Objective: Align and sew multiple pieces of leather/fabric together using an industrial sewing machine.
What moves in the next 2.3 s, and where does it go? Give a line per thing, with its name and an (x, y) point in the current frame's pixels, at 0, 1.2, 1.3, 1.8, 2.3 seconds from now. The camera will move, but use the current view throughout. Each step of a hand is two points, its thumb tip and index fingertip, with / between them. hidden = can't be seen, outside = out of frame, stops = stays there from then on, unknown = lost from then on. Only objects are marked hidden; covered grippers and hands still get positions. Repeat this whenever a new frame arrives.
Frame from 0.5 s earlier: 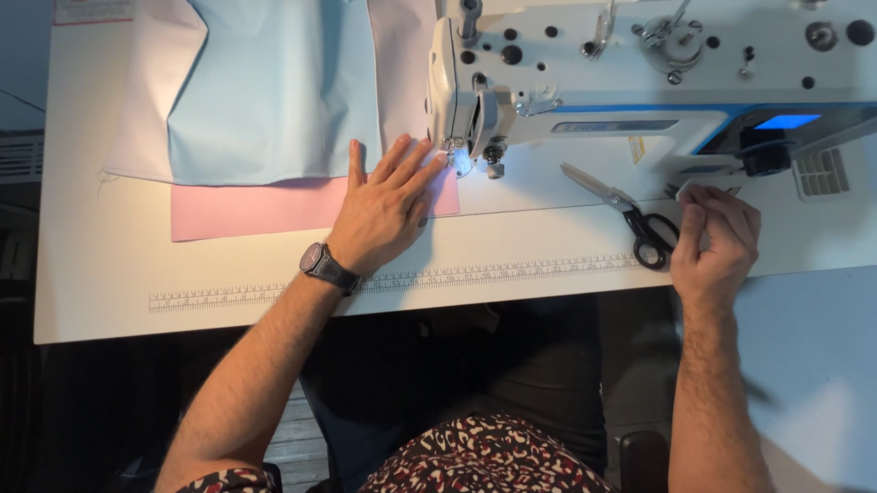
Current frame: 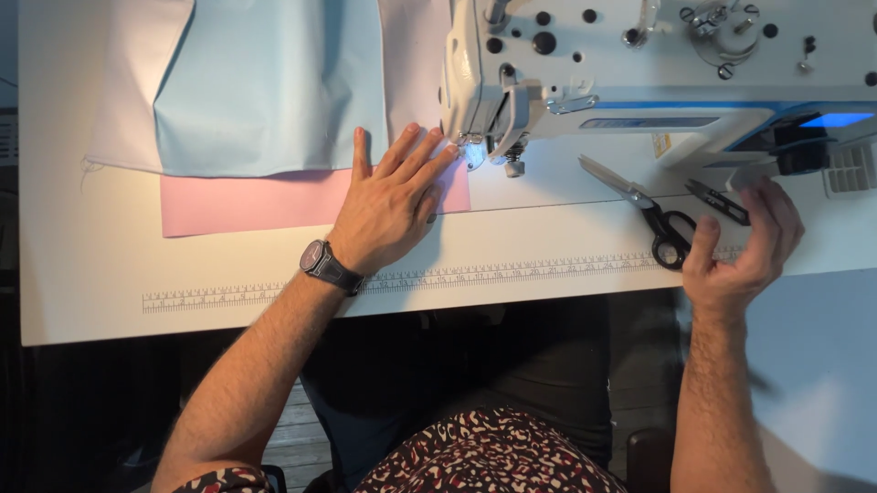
white sewing machine reverse lever: (751, 174) (751, 174) (751, 174) (733, 190) (734, 186)
right hand: (708, 216)/(743, 191) (720, 209)/(741, 193) (717, 208)/(745, 191) (729, 217)/(719, 217) (725, 205)/(717, 212)

